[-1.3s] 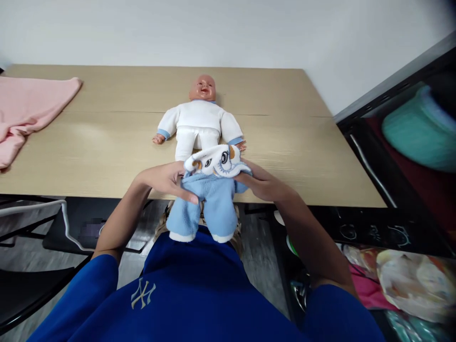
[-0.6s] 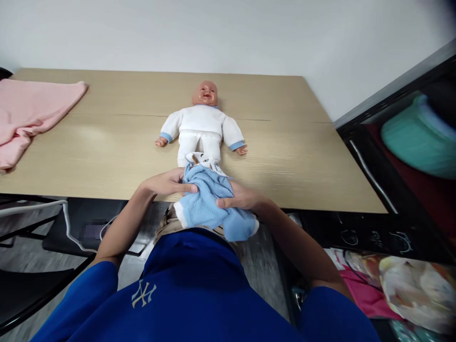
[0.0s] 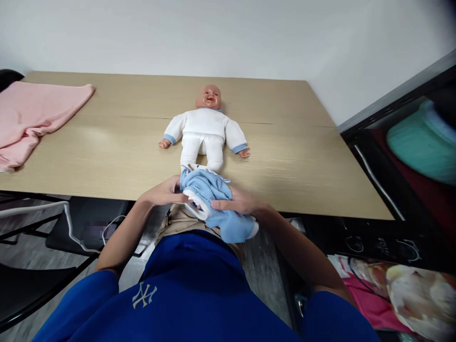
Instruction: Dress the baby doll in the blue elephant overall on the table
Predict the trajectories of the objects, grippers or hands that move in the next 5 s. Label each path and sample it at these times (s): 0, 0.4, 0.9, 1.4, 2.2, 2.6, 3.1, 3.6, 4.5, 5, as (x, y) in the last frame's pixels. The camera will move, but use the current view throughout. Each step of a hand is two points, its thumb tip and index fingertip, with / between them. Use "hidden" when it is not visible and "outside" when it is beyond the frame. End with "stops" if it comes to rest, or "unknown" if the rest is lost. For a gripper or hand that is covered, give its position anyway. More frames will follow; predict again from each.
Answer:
blue elephant overall: (213, 199) (206, 195) (203, 185) (203, 174) (202, 173) (201, 166) (210, 172) (216, 167) stops
left hand: (196, 205)/(193, 198) (192, 191)/(192, 182) (190, 179)/(187, 174) (193, 173)/(186, 167) (188, 174)/(189, 164) (182, 172)/(188, 158) (209, 161)/(206, 153) (213, 163)/(214, 157) (219, 162)/(218, 166) (213, 167)/(208, 170)
right hand: (208, 205)/(199, 191) (198, 202)/(195, 187) (205, 179)/(205, 169) (203, 171)/(204, 161) (203, 175)/(201, 161) (203, 169)/(199, 155) (215, 164)/(213, 164) (223, 163)/(223, 157) (235, 180)/(221, 178) (232, 168)/(220, 169)

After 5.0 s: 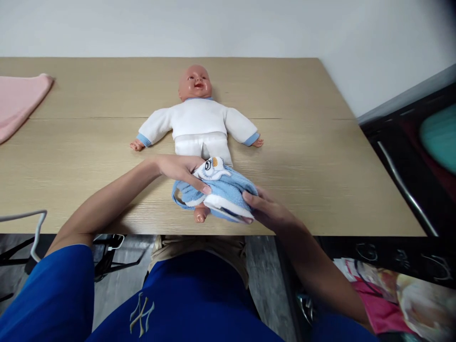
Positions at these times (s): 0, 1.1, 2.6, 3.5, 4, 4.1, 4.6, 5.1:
blue elephant overall: (218, 191) (225, 205) (214, 183) (208, 172) (205, 165) (205, 167) (204, 164) (204, 160)
left hand: (210, 199)/(204, 196) (214, 199)/(216, 181) (192, 187)/(184, 181) (184, 160)/(179, 156) (184, 147)/(176, 149) (179, 144)/(173, 150) (185, 137)/(175, 142) (178, 140)/(170, 147)
right hand: (236, 198)/(218, 190) (231, 207)/(231, 204) (235, 161)/(234, 160) (223, 149)/(225, 147) (221, 140)/(227, 146) (226, 140)/(228, 145) (220, 140)/(230, 146) unknown

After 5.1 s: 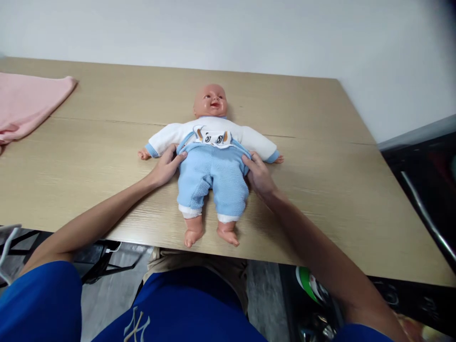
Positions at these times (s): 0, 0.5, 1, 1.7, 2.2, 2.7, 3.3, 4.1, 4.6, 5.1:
blue elephant overall: (213, 172) (209, 173) (212, 171) (214, 170) (215, 171) (215, 176) (214, 181) (211, 184) (209, 179) (210, 177)
baby doll: (212, 150) (212, 153) (212, 153) (214, 153) (215, 153) (215, 158) (212, 161) (212, 167) (210, 162) (211, 160)
left hand: (189, 151)/(180, 156) (184, 151)/(182, 153) (184, 147)/(185, 152) (178, 141)/(186, 146) (184, 143)/(181, 149) (181, 140)/(180, 148) (180, 143)/(180, 148) (170, 154)/(170, 155) (168, 133)/(168, 142) (176, 128)/(174, 134)

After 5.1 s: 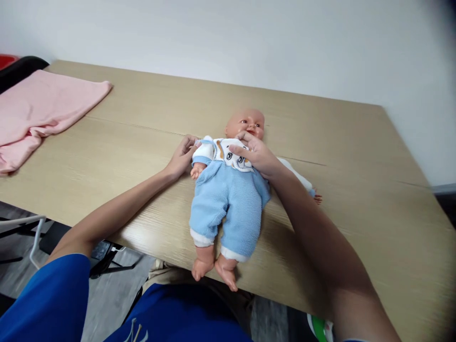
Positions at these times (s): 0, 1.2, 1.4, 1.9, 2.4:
left hand: (202, 141)/(197, 145) (225, 138)/(221, 139) (214, 154)/(212, 142) (211, 150)/(213, 142) (269, 164)/(263, 159)
right hand: (226, 147)/(235, 145) (239, 141)/(246, 140) (231, 149)/(244, 146) (265, 172)/(271, 159) (292, 188)/(320, 171)

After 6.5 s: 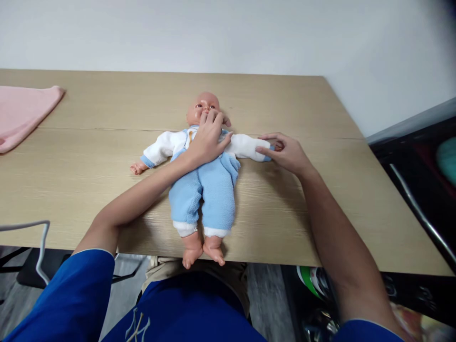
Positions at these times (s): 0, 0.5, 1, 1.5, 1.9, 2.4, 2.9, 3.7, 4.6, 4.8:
blue elephant overall: (204, 186) (204, 181) (209, 180) stops
left hand: (232, 134)/(232, 127) (189, 141)/(184, 144) (179, 152)/(174, 162) (177, 144)/(175, 158) (183, 157)/(174, 168) (186, 162)/(177, 161) (185, 165)/(167, 161) (190, 260)/(180, 229) (199, 265)/(191, 225) (220, 269)/(220, 223)
right hand: (255, 149)/(260, 139) (237, 162)/(238, 164) (245, 151)/(242, 157) (234, 155)/(237, 156) (234, 157)/(239, 165) (234, 157)/(239, 164) (241, 164)/(241, 158) (196, 247)/(192, 221) (214, 251)/(243, 217) (217, 250)/(239, 218)

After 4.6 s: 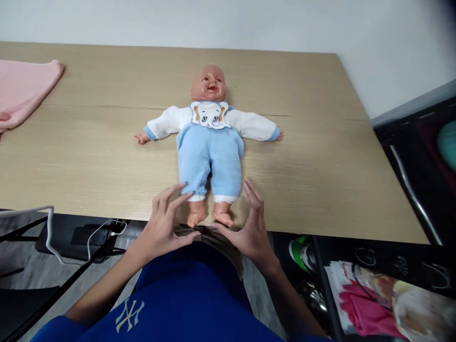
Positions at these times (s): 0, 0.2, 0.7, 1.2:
left hand: (200, 229)/(194, 191) (218, 231)/(220, 189) (192, 183)/(190, 161) (180, 131)/(176, 136)
right hand: (213, 218)/(242, 185) (216, 219)/(238, 189) (221, 219)/(240, 191) (237, 135)/(237, 136)

